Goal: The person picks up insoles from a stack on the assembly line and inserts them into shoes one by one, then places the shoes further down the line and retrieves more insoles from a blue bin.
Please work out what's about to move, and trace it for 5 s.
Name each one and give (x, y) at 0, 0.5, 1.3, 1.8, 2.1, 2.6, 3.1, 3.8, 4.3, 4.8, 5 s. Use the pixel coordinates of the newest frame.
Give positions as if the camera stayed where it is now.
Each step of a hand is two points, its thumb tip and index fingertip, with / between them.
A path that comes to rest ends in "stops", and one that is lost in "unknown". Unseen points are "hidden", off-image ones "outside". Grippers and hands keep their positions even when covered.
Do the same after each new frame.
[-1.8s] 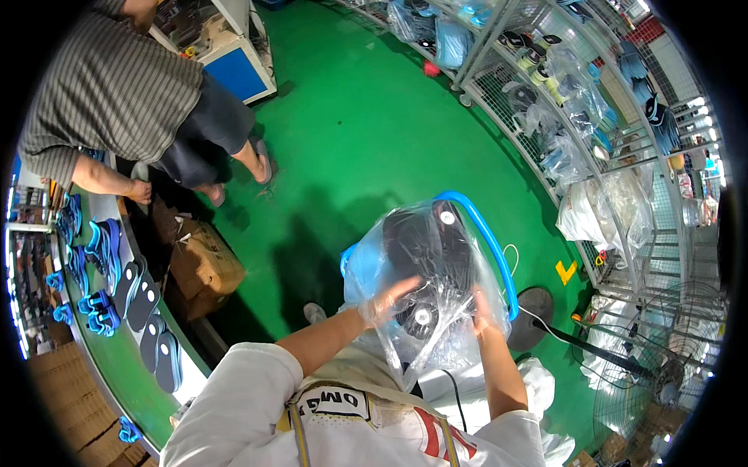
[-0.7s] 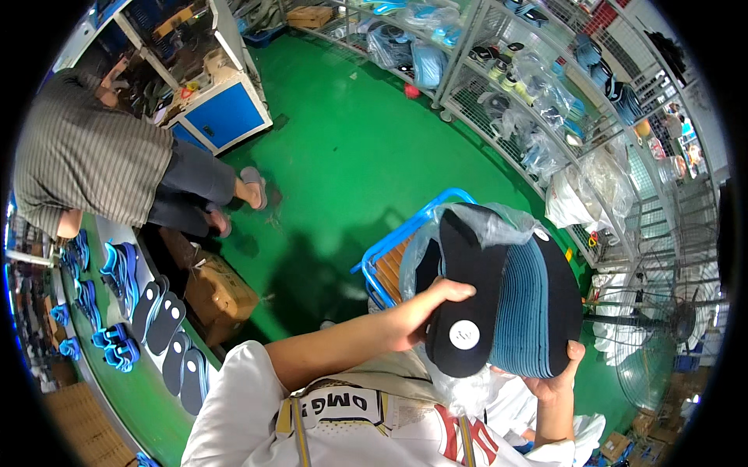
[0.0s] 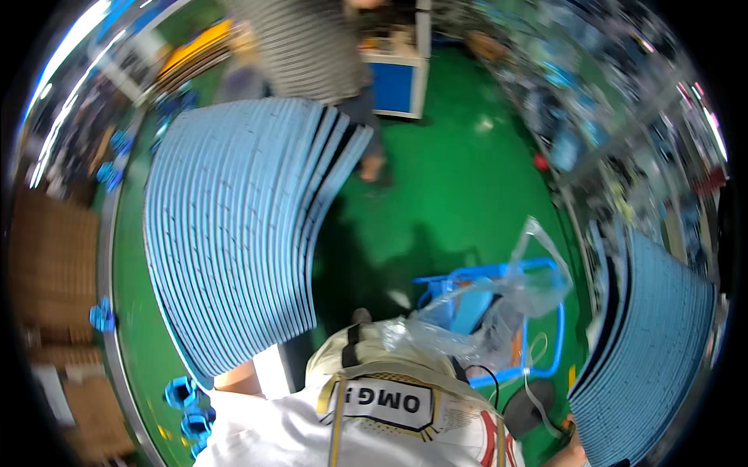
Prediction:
stack of black and blue insoles: (240, 228) (165, 348) (214, 249) (226, 230) (188, 228) (179, 249) (179, 249) (177, 246) (178, 241) (172, 238) (172, 238)
stack of black and blue insoles: (643, 344) (459, 146) (194, 116) (128, 291) (173, 302) (211, 298) (196, 305) (211, 301) (241, 308) (230, 295) (233, 298)
left hand: (186, 313)/(214, 289) (153, 378)/(162, 351) (220, 232)/(219, 267) (215, 230)/(222, 256) (215, 208)/(210, 248) (204, 219)/(182, 243) (208, 233)/(185, 283) (204, 310)/(214, 343) (239, 346)/(252, 322) (220, 316)/(246, 303) (226, 338)/(248, 305)
right hand: (614, 444)/(613, 383) (603, 256)/(518, 181) (220, 60)/(209, 91) (102, 221)/(121, 258) (151, 310)/(187, 318) (182, 298)/(214, 316) (161, 259)/(151, 262) (186, 226)/(202, 248) (188, 225)/(203, 248) (190, 222)/(206, 244) (194, 220)/(209, 243)

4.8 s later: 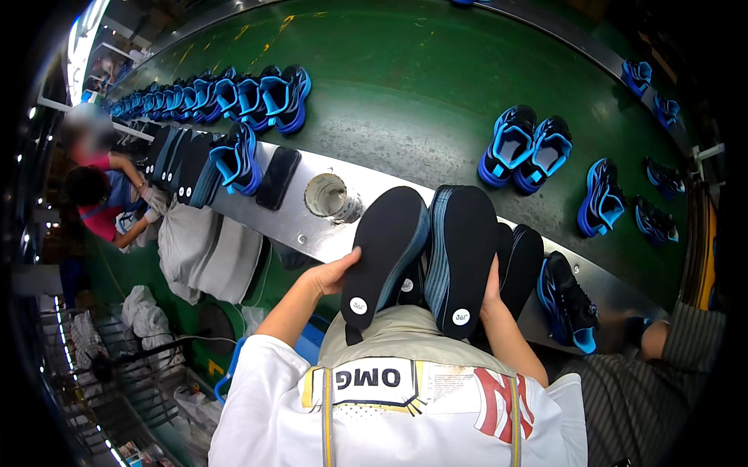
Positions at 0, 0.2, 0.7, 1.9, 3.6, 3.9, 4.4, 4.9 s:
stack of black and blue insoles: (460, 257) (461, 258) (487, 257) (487, 257) (481, 266) (496, 272) stops
stack of black and blue insoles: (385, 255) (383, 252) (397, 259) (406, 234) (437, 250) (453, 272) (445, 266) (443, 267)
left hand: (356, 249)/(375, 257) (334, 240)/(373, 255) (363, 252)/(381, 243) (342, 229)/(388, 214) (404, 170)/(424, 164) (456, 209)/(456, 191) (411, 227)/(437, 225) (413, 256)/(433, 256)
right hand: (496, 245)/(465, 240) (495, 249)/(465, 243) (507, 279)/(517, 257) (407, 256)/(413, 209) (506, 235)/(502, 215) (513, 238)/(503, 218) (506, 276)/(492, 254) (510, 282)/(478, 273)

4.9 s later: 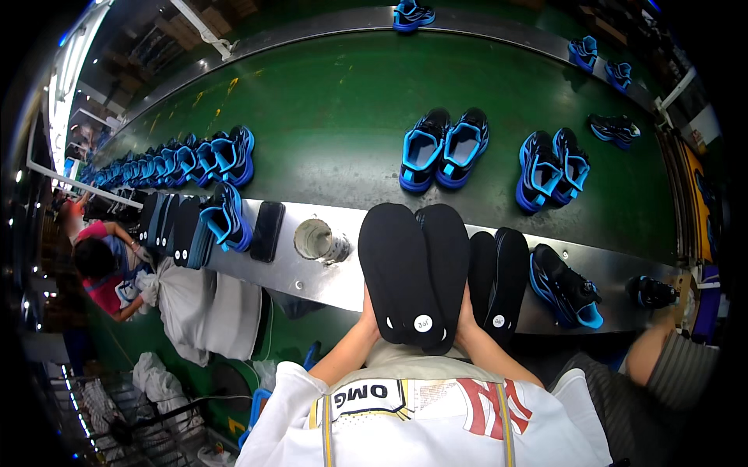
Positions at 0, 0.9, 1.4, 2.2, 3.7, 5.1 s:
stack of black and blue insoles: (446, 269) (456, 260) (488, 196) stops
stack of black and blue insoles: (397, 274) (406, 266) (475, 255) stops
worn cylindrical cup: (319, 241) (319, 241) (318, 182) (325, 237) (326, 229) (326, 229)
left hand: (371, 272)/(394, 270) (382, 263)/(402, 265) (347, 213)/(355, 229) (349, 272)/(353, 259) (360, 191)/(351, 187) (353, 189)/(328, 177)
right hand: (469, 275)/(440, 276) (471, 278)/(447, 273) (429, 303)/(455, 290) (367, 256)/(371, 230) (355, 253)/(367, 236) (395, 274)/(400, 263)

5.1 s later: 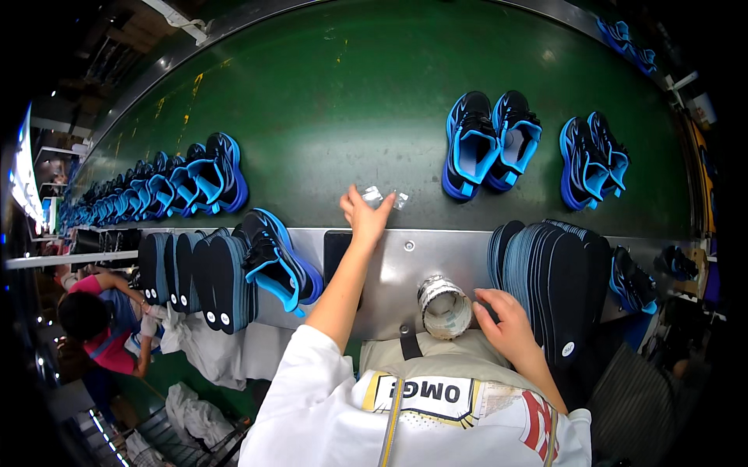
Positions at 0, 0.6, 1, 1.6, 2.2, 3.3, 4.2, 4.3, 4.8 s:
worn cylindrical cup: (444, 307) (453, 306) (457, 308) (477, 307) stops
black and blue sneaker: (469, 146) (469, 146) (469, 146) (469, 146) (469, 146) (469, 146) (469, 146) (469, 146) (524, 155)
single black insole: hidden hidden hidden hidden hidden hidden (591, 282) (591, 285) (588, 171)
left hand: (392, 198)/(357, 185) (401, 208)/(383, 194) (396, 205)/(394, 200) (469, 324)/(481, 306) (440, 232)/(436, 217) (387, 209)/(382, 207) (527, 240)/(533, 218) (532, 181)/(536, 145) (525, 120)/(511, 127)
right hand: (478, 310)/(481, 295) (472, 312)/(474, 293) (480, 317)/(483, 295) (506, 307)/(508, 289) (494, 201)/(497, 174) (604, 274)/(613, 239) (576, 330)/(598, 320) (575, 334)/(596, 325) (590, 217)/(592, 215)

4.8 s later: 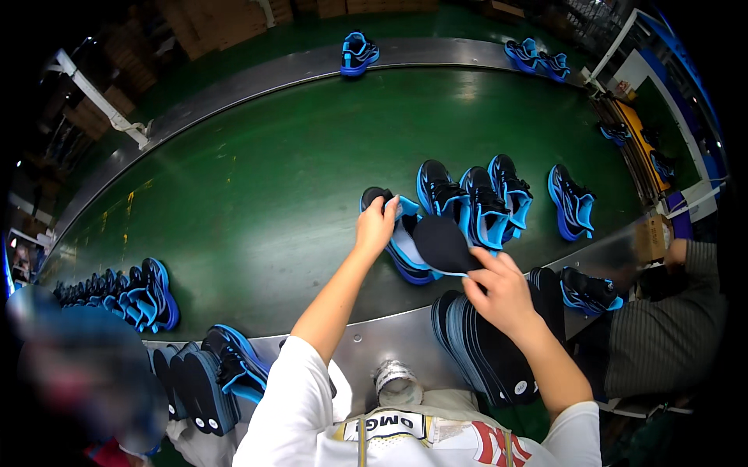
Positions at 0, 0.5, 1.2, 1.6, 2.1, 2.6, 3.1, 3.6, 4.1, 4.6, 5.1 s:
black and blue sneaker: (399, 235) (385, 244) (379, 243) (378, 246) (367, 247) (362, 251) (315, 232) stops
black and blue sneaker: (442, 193) (442, 193) (442, 193) (442, 193) (442, 193) (442, 193) (442, 193) (410, 219) (397, 236) stops
single black insole: (444, 244) (393, 243) (393, 245) (393, 246) (383, 260) (368, 261) (326, 250) stops
single black insole: hidden hidden hidden hidden hidden hidden (544, 316) (550, 314) (432, 262) (410, 245) (399, 247)
left hand: (395, 198)/(386, 207) (382, 214)/(377, 229) (377, 220)/(371, 240) (373, 221)/(365, 227) (374, 246)/(364, 227) (346, 255)/(345, 245) (364, 192)/(360, 187) (406, 195)/(393, 181) (391, 211)/(382, 221) (390, 214)/(385, 226) (389, 220)/(386, 229)
right hand: (470, 282)/(475, 277) (397, 264)/(400, 258) (398, 265)/(400, 262) (406, 271)/(404, 269) (393, 296)/(401, 281) (421, 325)/(407, 298) (540, 365)/(553, 342) (543, 359)/(565, 328) (435, 256)/(439, 260) (423, 272)/(426, 263) (405, 248)/(407, 245)

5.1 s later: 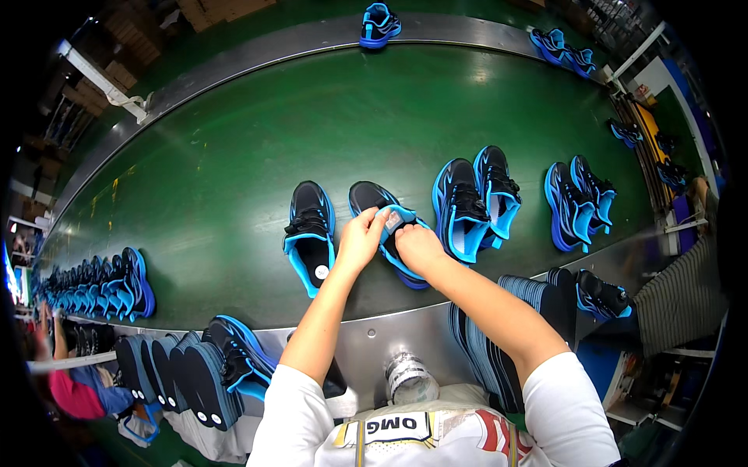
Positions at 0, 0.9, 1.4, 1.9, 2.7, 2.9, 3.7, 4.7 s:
black and blue sneaker: (392, 231) (387, 232) (383, 234) (376, 238) (367, 237) (367, 246) (356, 237) (356, 237)
black and blue sneaker: (460, 209) (460, 209) (460, 209) (460, 209) (460, 209) (460, 209) (438, 207) (444, 215)
single black insole: (396, 242) (391, 242) (388, 241) (384, 245) (382, 251) (384, 260) (375, 255) (375, 255)
single black insole: hidden hidden hidden hidden hidden hidden (543, 336) (478, 234)
left hand: (387, 215)/(383, 224) (385, 217)/(380, 219) (376, 221)/(370, 219) (367, 223)/(366, 228) (367, 237)/(360, 216) (370, 246)/(364, 231) (444, 271)/(430, 257) (440, 185)/(431, 209)
right hand: (402, 244)/(404, 240) (390, 257)/(406, 229) (399, 260)/(401, 254) (397, 267)/(399, 262) (400, 294)/(401, 281) (431, 306)/(420, 292) (529, 397)/(553, 378) (500, 259)/(502, 258)

